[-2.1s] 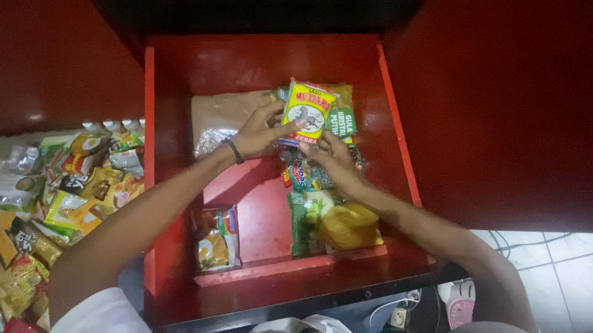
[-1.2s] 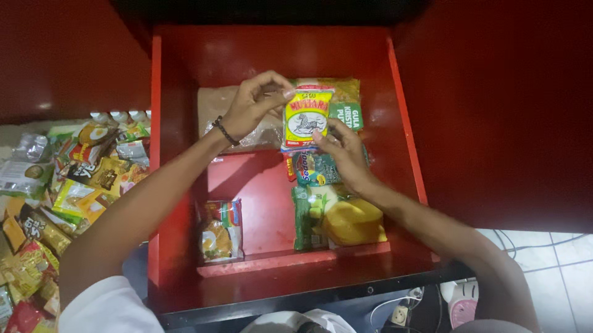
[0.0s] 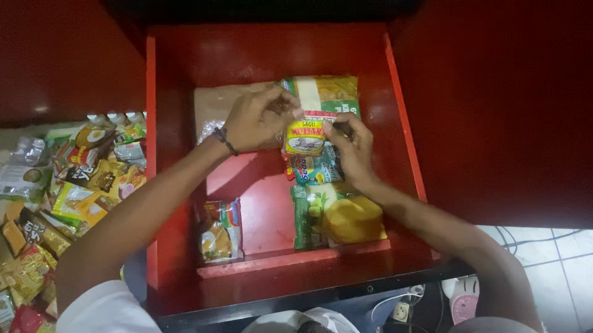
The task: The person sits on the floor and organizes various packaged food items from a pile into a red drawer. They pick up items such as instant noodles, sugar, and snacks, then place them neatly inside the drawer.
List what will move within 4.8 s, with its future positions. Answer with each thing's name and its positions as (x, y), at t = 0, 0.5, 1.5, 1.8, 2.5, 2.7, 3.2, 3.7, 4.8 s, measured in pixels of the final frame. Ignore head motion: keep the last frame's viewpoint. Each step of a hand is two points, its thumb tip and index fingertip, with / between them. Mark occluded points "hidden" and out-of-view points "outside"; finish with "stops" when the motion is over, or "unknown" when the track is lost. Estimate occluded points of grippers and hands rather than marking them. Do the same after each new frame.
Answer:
yellow and white sago pearl packet: (308, 134) (313, 118) (308, 121) (302, 127) (304, 122) (311, 124) (324, 119) (301, 106) (213, 178)
left hand: (300, 118)/(292, 104) (295, 132)/(303, 112) (300, 124)/(300, 105) (298, 130)/(299, 107) (290, 134)/(288, 112) (282, 127)/(286, 104) (258, 101)/(248, 96) (252, 103)/(242, 95) (244, 97)/(236, 85)
right hand: (327, 126)/(329, 124) (349, 118)/(317, 132) (314, 131)/(317, 112) (300, 152)/(303, 125) (310, 139)/(317, 114) (316, 138)/(323, 116) (332, 120)/(340, 109) (299, 90)/(303, 84) (240, 171)/(235, 159)

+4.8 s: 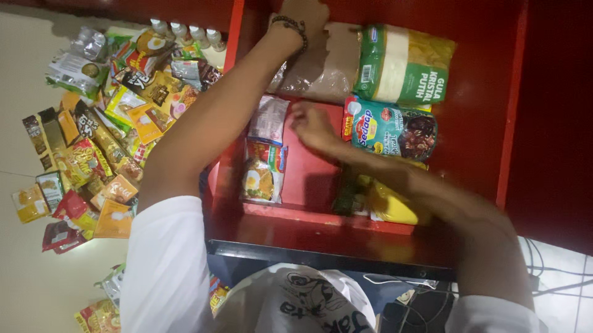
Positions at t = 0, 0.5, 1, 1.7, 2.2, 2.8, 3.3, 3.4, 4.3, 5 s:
green Gula Kristal Putih sugar bag: (404, 66) (393, 70) (390, 67) (383, 78) (381, 76) (385, 73) (394, 67) (393, 67) (381, 70) (378, 70)
left hand: (326, 42)/(320, 25) (312, 66)/(309, 50) (321, 57)/(315, 40) (325, 94)/(323, 79) (322, 95)/(321, 80) (324, 93)/(323, 80) (327, 70)/(327, 47) (328, 69)/(330, 44) (343, 79)/(370, 61) (336, 52)/(342, 48)
right hand: (296, 124)/(293, 109) (402, 89)/(407, 44) (410, 85)/(407, 43) (395, 97)/(388, 42) (377, 86)/(378, 49) (388, 82)/(383, 49) (380, 83)/(380, 38) (386, 80)/(385, 38) (406, 73)/(411, 58) (376, 69)/(381, 54)

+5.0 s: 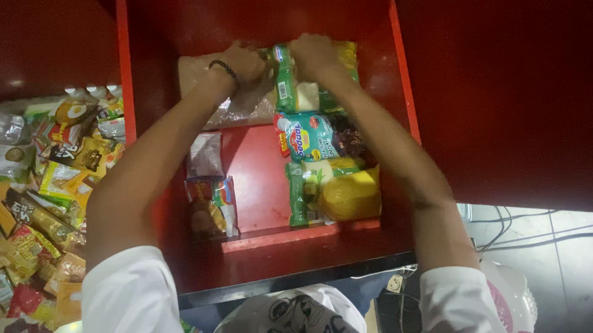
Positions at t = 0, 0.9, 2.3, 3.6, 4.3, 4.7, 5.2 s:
left hand: (262, 75)/(268, 69) (266, 80)/(268, 73) (265, 83)/(279, 66) (236, 69)/(240, 59) (11, 202)/(4, 202) (72, 196)/(69, 199) (80, 171)/(51, 168)
right hand: (302, 80)/(302, 66) (319, 63)/(319, 62) (339, 82)/(331, 69) (315, 90)/(319, 77) (47, 172)/(42, 165) (124, 151)/(127, 131) (101, 163)/(98, 144)

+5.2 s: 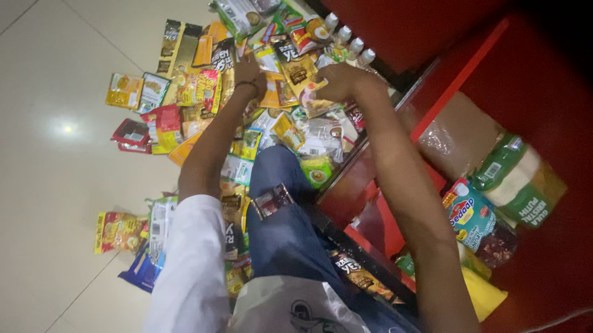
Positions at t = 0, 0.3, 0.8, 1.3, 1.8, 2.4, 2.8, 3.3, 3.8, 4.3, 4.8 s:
black and gold Ramen Yes packet: (299, 74) (299, 74) (299, 74) (299, 74) (299, 74) (299, 74) (299, 74) (299, 74) (308, 76) (295, 71) (293, 52)
silver packet with green edges: (237, 16) (237, 16) (237, 16) (237, 16) (237, 16) (237, 16) (244, 12) (263, 80) (249, 99) stops
yellow-green seasoning sachet: (266, 58) (268, 60) (238, 82) (244, 96) (250, 110) (250, 110) (250, 110) hidden hidden hidden hidden
left hand: (264, 70)/(252, 51) (264, 76)/(250, 77) (233, 85)/(228, 78) (260, 68)/(249, 56) (256, 79)/(248, 75) (261, 65)/(247, 55) (246, 32)/(239, 20) (251, 98)/(248, 96) (302, 98)/(298, 83) (283, 91)/(278, 84) (314, 125)/(316, 105)
right hand: (315, 98)/(320, 79) (316, 94)/(320, 76) (311, 96)/(319, 80) (308, 96)/(314, 80) (307, 98)/(312, 80) (346, 44)/(349, 42) (350, 13)/(356, 30) outside/(353, 23) (367, 7)/(361, 33) (365, 7)/(359, 31) (367, 10)/(361, 21)

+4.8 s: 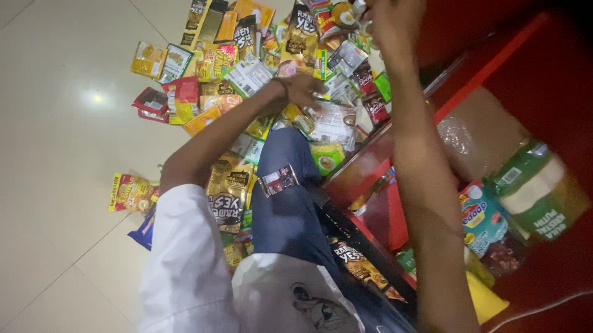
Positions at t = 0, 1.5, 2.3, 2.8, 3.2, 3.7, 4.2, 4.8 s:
dark red Sedaap soy sauce pouch: hidden (334, 105) (309, 86) (335, 72) outside (535, 221) (552, 208) (563, 211)
white packet with printed label: (333, 124) (273, 61) stops
left hand: (321, 112)/(325, 91) (321, 92)/(308, 91) (299, 91)/(297, 89) (289, 50)/(277, 60) outside (581, 195)/(563, 194) (580, 180)/(558, 172) outside/(592, 169)
right hand: outside/(373, 2) outside/(364, 4) (336, 17)/(333, 28) (397, 105)/(404, 72) outside (568, 234)/(547, 217) (539, 237)/(554, 223) (506, 255)/(524, 214)

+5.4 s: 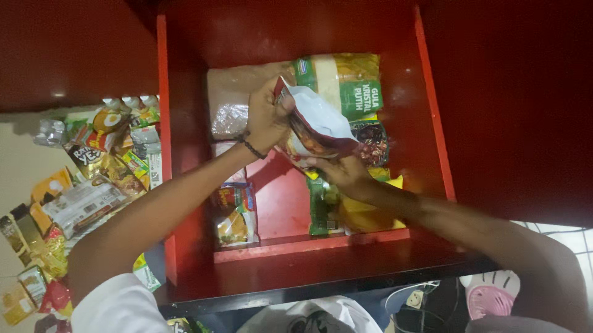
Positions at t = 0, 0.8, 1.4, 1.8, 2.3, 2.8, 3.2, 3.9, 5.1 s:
dark red Sedaap soy sauce pouch: (313, 125) (307, 131) (298, 128) (297, 129) (296, 130) (297, 126) (301, 119) (306, 127) (330, 135)
left hand: (293, 100)/(299, 94) (306, 101)/(299, 103) (305, 98)/(293, 113) (301, 95)/(290, 112) (298, 91)/(288, 110) (286, 77)/(281, 100) (290, 80)/(284, 97) (313, 110)/(287, 108) (313, 129)/(318, 115)
right hand: (310, 162)/(299, 150) (312, 152)/(325, 131) (310, 145)/(311, 135) (309, 142)/(313, 143) (303, 149)/(308, 140) (314, 154)/(315, 128) (320, 145)/(316, 135) (321, 131)/(321, 124) (338, 115)/(337, 114)

